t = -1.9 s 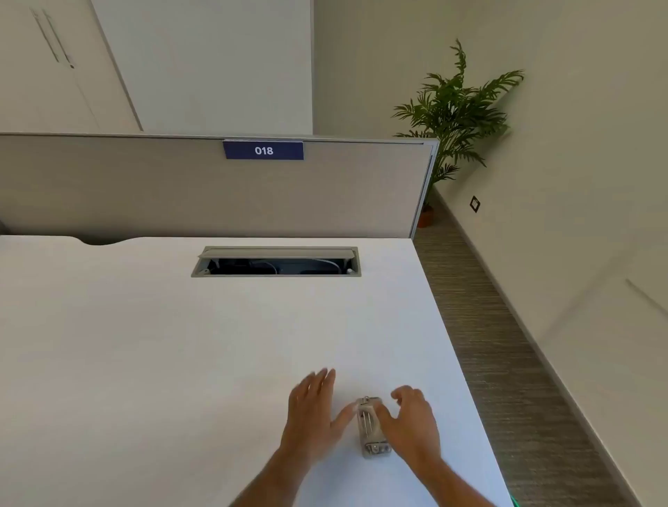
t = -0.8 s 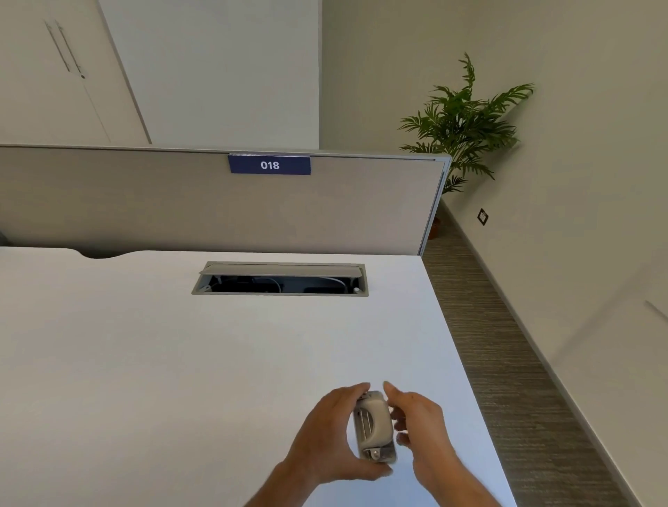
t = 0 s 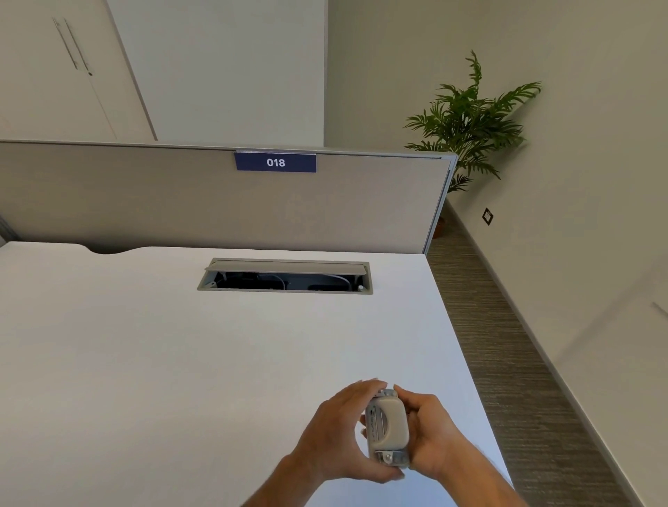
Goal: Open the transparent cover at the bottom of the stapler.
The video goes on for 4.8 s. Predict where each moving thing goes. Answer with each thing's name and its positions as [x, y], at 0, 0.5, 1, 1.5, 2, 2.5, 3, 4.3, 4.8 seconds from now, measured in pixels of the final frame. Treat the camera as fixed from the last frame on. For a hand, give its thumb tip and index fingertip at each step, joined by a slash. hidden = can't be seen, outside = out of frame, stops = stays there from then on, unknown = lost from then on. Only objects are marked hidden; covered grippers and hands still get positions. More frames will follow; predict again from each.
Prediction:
small grey metal stapler (hole punch): [387, 428] [383, 412] [367, 379] [368, 380] [373, 391] [368, 396] [369, 392] [374, 374] [374, 366]
left hand: [405, 477]/[390, 384] [406, 455]/[380, 372] [391, 413]/[354, 344] [395, 414]/[357, 344] [400, 429]/[364, 349] [342, 360]/[357, 370] [339, 360]/[359, 368] [404, 412]/[357, 331] [401, 401]/[368, 331]
right hand: [390, 389]/[369, 402] [394, 379]/[360, 393] [393, 397]/[367, 399] [395, 399]/[368, 401] [377, 375]/[372, 395] [373, 385]/[377, 398] [375, 377]/[374, 395] [383, 356]/[374, 369] [392, 355]/[367, 363]

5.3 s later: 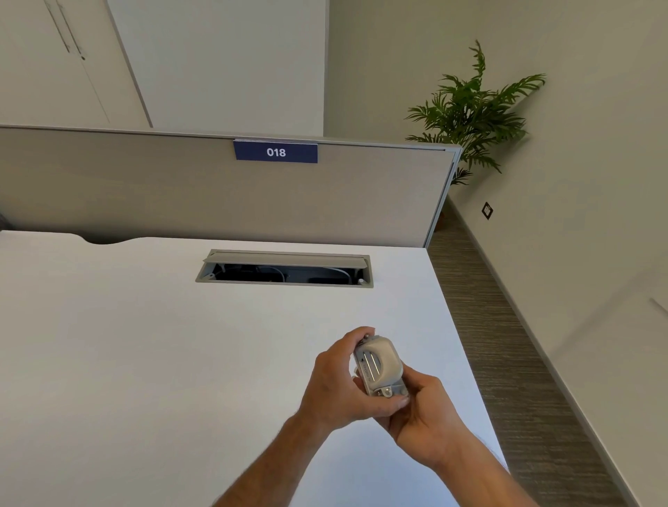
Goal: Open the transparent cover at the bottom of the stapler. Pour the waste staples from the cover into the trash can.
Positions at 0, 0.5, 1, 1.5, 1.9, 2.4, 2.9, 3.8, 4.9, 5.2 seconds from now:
small grey metal stapler (hole punch): [380, 367] [383, 371] [363, 407] [359, 425] [358, 430] [358, 429] [360, 434] stops
transparent plastic cover: hidden [399, 385] [431, 404] [432, 418] [430, 427] [445, 444] [551, 494] outside outside outside
left hand: [407, 400]/[373, 330] [409, 408]/[378, 333] [380, 451]/[363, 376] [375, 464]/[359, 396] [371, 473]/[356, 399] [378, 463]/[355, 388] [492, 471]/[464, 404] outside/[584, 457] outside/[522, 479] outside/[534, 477]
right hand: [389, 362]/[363, 366] [401, 369]/[374, 371] [440, 395]/[413, 397] [443, 410]/[414, 406] [440, 419]/[410, 414] [459, 436]/[425, 425] [574, 496]/[527, 473] outside outside outside

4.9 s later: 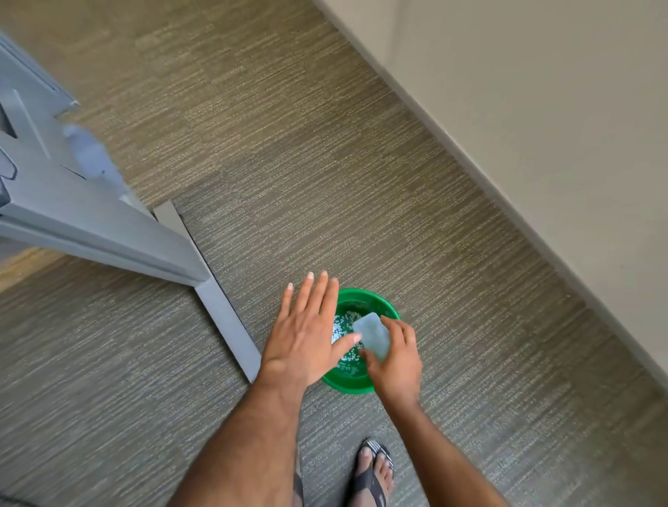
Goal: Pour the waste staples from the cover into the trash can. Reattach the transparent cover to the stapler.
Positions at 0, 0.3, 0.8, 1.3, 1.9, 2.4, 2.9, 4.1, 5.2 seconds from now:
transparent plastic cover: [373, 336] [384, 332] [485, 301] hidden hidden hidden hidden hidden hidden
left hand: [361, 330]/[332, 272] [371, 330]/[338, 265] [480, 292]/[334, 87] unknown
right hand: [359, 349]/[383, 317] [369, 345]/[391, 321] [523, 279]/[466, 274] unknown

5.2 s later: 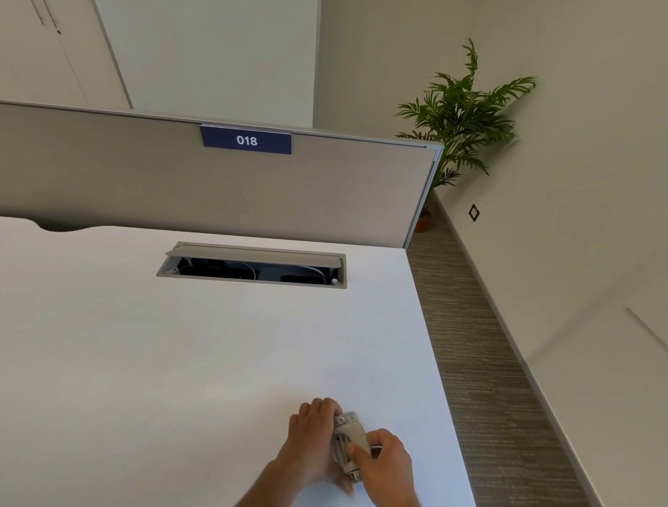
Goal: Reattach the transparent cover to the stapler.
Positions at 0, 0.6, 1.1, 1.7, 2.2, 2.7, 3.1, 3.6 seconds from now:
small grey metal stapler (hole punch): [352, 445] [354, 442] [352, 447] [337, 420] [345, 413] [339, 419] [340, 425] [344, 434]
left hand: [356, 490]/[340, 417] [332, 418]/[349, 421] [337, 415]/[350, 417] [320, 398]/[332, 402] [335, 451]/[336, 387] [323, 444]/[332, 391] [327, 438]/[330, 392] [327, 452]/[332, 402]
right hand: [348, 449]/[358, 449] [352, 449]/[364, 454] [360, 410]/[351, 423] [354, 438]/[344, 440] [362, 435]/[352, 434] [358, 439]/[356, 437] [345, 427]/[342, 440] [351, 427]/[357, 432]

